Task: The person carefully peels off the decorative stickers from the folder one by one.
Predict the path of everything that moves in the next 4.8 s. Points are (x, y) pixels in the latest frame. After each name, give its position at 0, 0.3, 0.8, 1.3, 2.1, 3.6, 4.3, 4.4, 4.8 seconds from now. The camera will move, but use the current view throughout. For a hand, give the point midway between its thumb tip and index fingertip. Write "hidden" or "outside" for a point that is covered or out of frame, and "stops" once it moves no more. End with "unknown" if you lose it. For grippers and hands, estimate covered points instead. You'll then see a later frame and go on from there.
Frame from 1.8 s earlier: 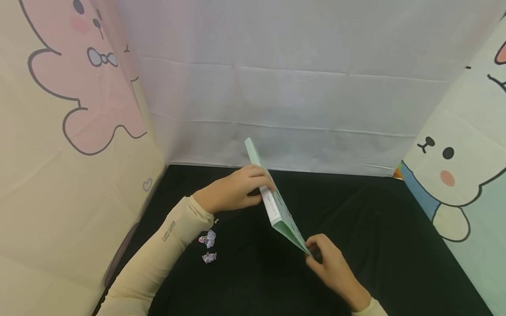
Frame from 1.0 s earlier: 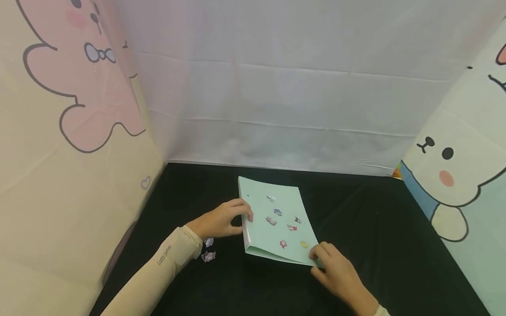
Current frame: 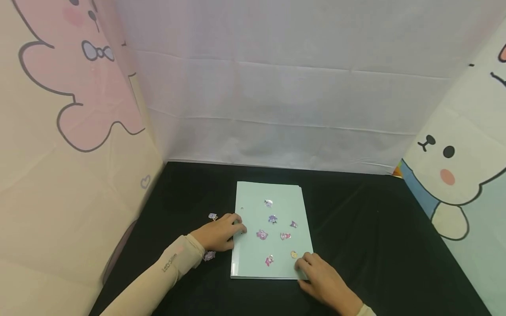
small purple cartoon sticker: (293, 225) (293, 224) (293, 224) (293, 224) (293, 224) (324, 225) stops
right hand: (297, 276) (297, 273) (299, 241) (292, 219) (291, 225) (332, 223) (326, 219) (322, 218) (298, 215)

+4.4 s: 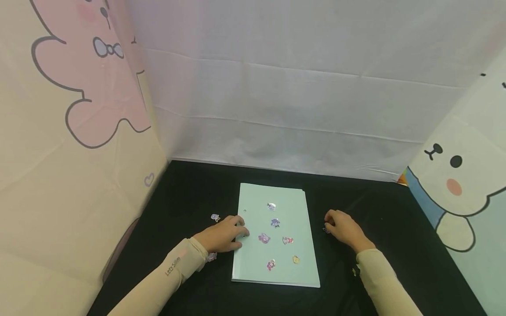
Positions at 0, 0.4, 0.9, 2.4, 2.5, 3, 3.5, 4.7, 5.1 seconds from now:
blue-purple cartoon sticker: (275, 223) (275, 223) (275, 223) (292, 221) (299, 222) (320, 223) stops
right hand: (325, 223) (301, 219) (280, 219) (295, 219) (301, 220) (326, 222) (334, 224) (301, 215) (285, 210)

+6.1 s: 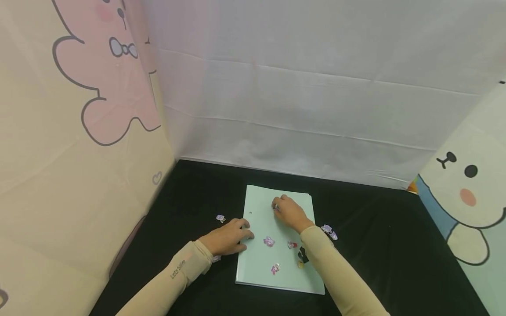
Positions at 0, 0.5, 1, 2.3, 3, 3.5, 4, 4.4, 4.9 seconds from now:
pale lavender cartoon sticker: (276, 207) (291, 209) (325, 218) (332, 220) stops
right hand: (274, 208) (290, 209) (326, 215) (326, 221) (277, 235) (265, 240) (265, 241) (266, 241) (269, 238)

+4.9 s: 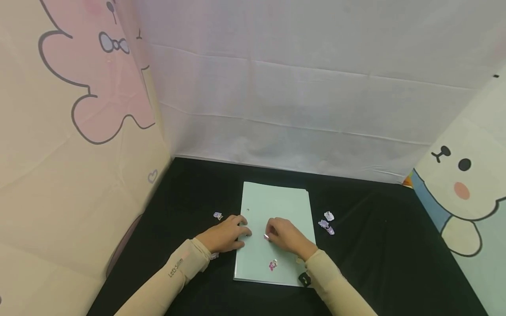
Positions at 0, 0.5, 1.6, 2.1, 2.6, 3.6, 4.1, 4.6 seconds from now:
pink-purple cartoon sticker: (267, 236) (295, 234) (344, 247) stops
pink and white cartoon sticker: (290, 240) (290, 240) (290, 240) (290, 240) (290, 240) (288, 240) (296, 239) (324, 242)
right hand: (266, 235) (295, 232) (345, 242) (336, 235) (312, 232) (286, 238) (297, 238) (333, 241)

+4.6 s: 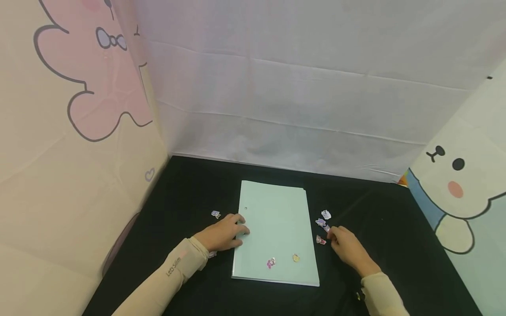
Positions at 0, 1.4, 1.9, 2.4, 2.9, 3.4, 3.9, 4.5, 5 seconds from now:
bright pink cartoon sticker: (271, 262) (271, 262) (271, 262) (271, 262) (269, 264) (269, 264) (269, 263) (277, 262) (316, 260)
right hand: (330, 239) (301, 247) (274, 261) (272, 263) (272, 263) (271, 263) (270, 263) (279, 258) (318, 258)

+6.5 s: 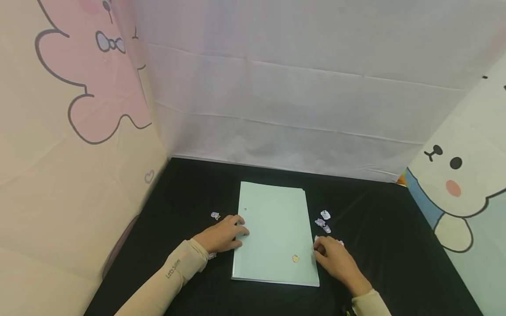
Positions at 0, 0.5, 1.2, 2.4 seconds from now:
yellow cartoon sticker: (296, 258) (296, 258) (297, 257) (332, 252)
right hand: (314, 250) (294, 257) (298, 256) (337, 252)

